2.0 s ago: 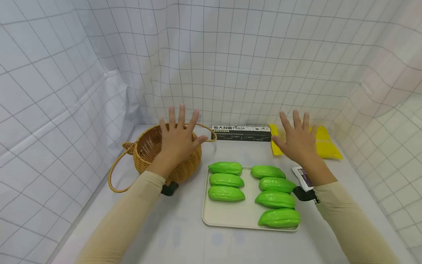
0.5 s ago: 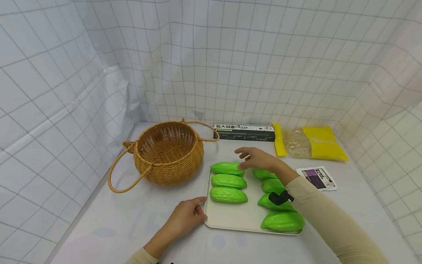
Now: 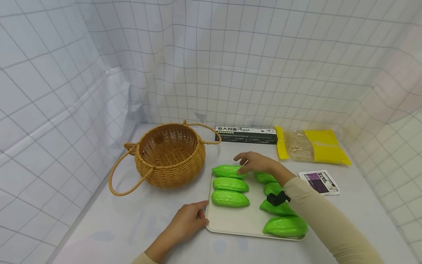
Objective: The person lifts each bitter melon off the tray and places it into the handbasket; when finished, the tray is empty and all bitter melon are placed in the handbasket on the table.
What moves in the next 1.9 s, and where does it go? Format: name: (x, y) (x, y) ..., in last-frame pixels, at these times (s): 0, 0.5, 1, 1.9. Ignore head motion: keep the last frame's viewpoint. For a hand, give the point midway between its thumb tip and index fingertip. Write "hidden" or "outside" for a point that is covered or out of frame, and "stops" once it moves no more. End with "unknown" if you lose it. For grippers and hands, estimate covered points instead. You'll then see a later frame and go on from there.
green bitter melon: (229, 172) (228, 171) (230, 170) (210, 130)
right hand: (228, 166) (228, 170) (230, 169) (208, 129)

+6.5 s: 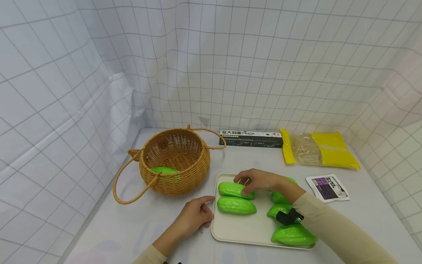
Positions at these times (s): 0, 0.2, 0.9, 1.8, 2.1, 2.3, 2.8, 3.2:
green bitter melon: (236, 190) (236, 190) (236, 189) (239, 183) (239, 155) (227, 142) (183, 136) (173, 143)
left hand: (208, 207) (208, 201) (209, 197) stops
right hand: (231, 188) (231, 188) (230, 188) (233, 178) (233, 152) (222, 139) (177, 134) (166, 142)

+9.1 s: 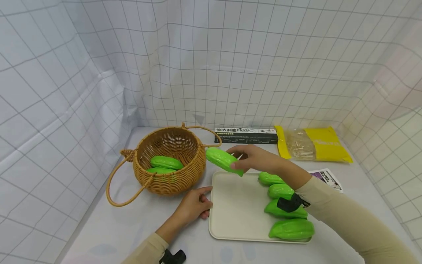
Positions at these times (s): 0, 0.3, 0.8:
green bitter melon: (224, 161) (205, 140) (175, 132)
right hand: (220, 160) (201, 141) (171, 132)

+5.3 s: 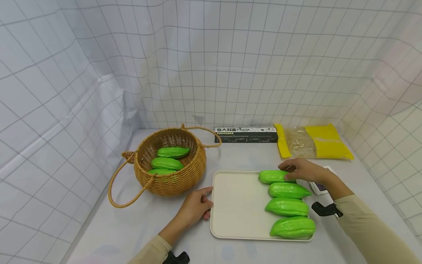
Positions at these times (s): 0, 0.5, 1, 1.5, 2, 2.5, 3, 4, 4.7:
green bitter melon: (276, 177) (276, 177) (276, 176) (278, 168) (273, 156) (261, 144) (214, 141) (159, 153) (160, 161)
right hand: (274, 173) (273, 175) (274, 174) (275, 167) (271, 154) (260, 142) (212, 139) (153, 151) (150, 158)

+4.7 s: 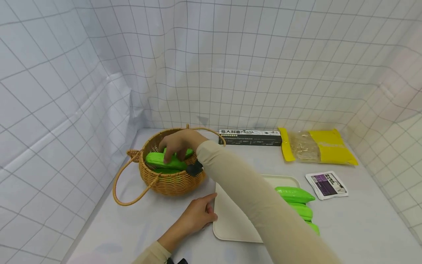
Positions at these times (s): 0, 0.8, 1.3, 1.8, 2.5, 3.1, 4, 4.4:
green bitter melon: (294, 195) (294, 195) (294, 195) (294, 195) (294, 195) (298, 192) (295, 187) (291, 175)
right hand: (154, 157) (158, 148) (217, 164) (267, 174) (287, 186) (285, 188) (285, 186) (279, 176)

